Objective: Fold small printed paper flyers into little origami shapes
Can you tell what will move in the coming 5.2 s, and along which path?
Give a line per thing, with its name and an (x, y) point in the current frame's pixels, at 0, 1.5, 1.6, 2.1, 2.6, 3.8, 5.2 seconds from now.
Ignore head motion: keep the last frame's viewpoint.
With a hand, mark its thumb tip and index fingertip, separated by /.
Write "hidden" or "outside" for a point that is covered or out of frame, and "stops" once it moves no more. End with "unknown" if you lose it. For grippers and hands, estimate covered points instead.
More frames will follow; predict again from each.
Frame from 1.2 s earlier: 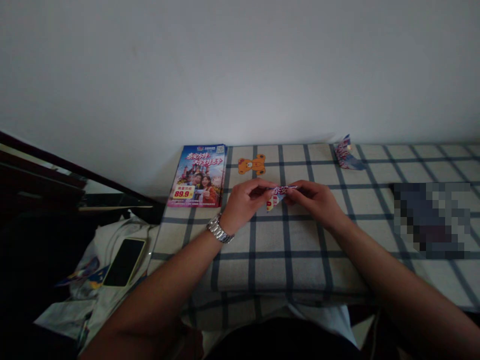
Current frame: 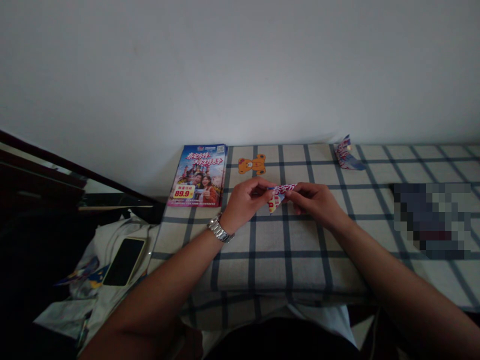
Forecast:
left hand: (275, 194)/(275, 189) (277, 193)/(273, 189) (277, 193)/(274, 189) (277, 195)/(274, 191) (280, 200)/(273, 196) (277, 192)/(277, 200) (279, 200)/(279, 200)

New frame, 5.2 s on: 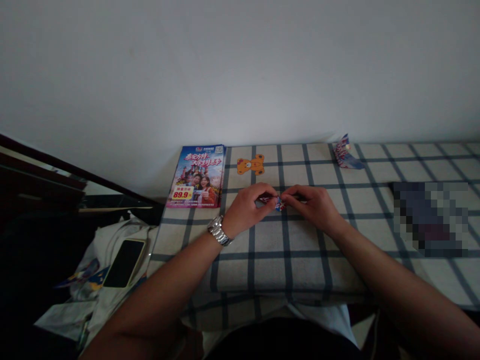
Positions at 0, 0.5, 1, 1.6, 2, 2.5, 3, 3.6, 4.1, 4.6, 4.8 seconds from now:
small folded printed paper flyer: (276, 202) (275, 200) (275, 201) (274, 200) (273, 200) (274, 200) (278, 202) (280, 204) (277, 190) stops
left hand: (278, 201)/(278, 201) (274, 198)/(274, 200) (277, 199)/(276, 201) (274, 198)/(274, 199) (274, 196)/(273, 199) (273, 197)/(273, 198) (276, 196)/(276, 200) (280, 203)/(279, 201) (270, 193)/(267, 195) (275, 199)/(273, 196) (277, 198)/(273, 195)
right hand: (283, 198)/(282, 202) (283, 198)/(280, 199) (283, 200)/(280, 202) (285, 199)/(282, 200) (285, 199)/(279, 197) (286, 198)/(283, 200) (289, 195)/(284, 195) (289, 195)/(286, 193) (285, 199)/(290, 190) (284, 199)/(278, 191) (284, 199)/(277, 191)

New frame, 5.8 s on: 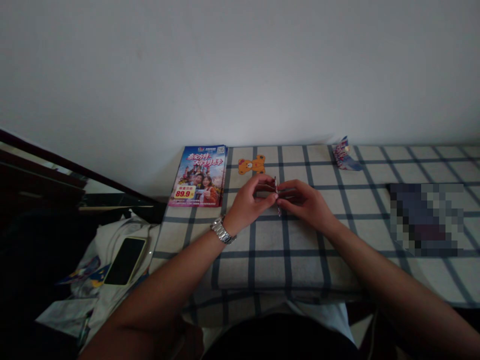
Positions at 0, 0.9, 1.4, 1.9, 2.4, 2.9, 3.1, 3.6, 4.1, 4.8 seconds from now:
left hand: (278, 197)/(273, 184) (277, 196)/(275, 183) (275, 196)/(279, 184) (273, 193)/(285, 186) (279, 197)/(283, 192) (277, 196)/(280, 192) (278, 197)/(279, 192) (277, 192)/(275, 189) (279, 194)/(275, 192) (274, 189)/(270, 196)
right hand: (278, 204)/(279, 191) (283, 199)/(283, 188) (287, 194)/(286, 186) (290, 192)/(288, 185) (289, 194)/(286, 189) (281, 203)/(278, 193) (280, 204)/(279, 195) (279, 208)/(279, 201) (280, 207)/(280, 203) (281, 204)/(278, 201)

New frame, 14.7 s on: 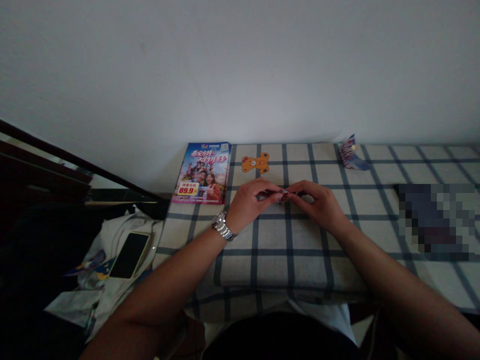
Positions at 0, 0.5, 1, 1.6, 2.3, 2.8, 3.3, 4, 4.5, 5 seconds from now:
left hand: (281, 196)/(282, 194) (282, 195)/(281, 193) (278, 191)/(278, 186) (276, 190)/(275, 187) (273, 191)/(277, 189) (269, 189)/(275, 188) (264, 189)/(270, 189) (268, 192)/(265, 191) (268, 189)/(268, 183) (272, 193)/(274, 193)
right hand: (289, 198)/(287, 196) (290, 197)/(289, 198) (293, 190)/(292, 189) (293, 191)/(289, 183) (294, 192)/(290, 189) (297, 192)/(290, 192) (301, 192)/(296, 190) (301, 190)/(297, 189) (300, 190)/(296, 188) (288, 202)/(288, 181)

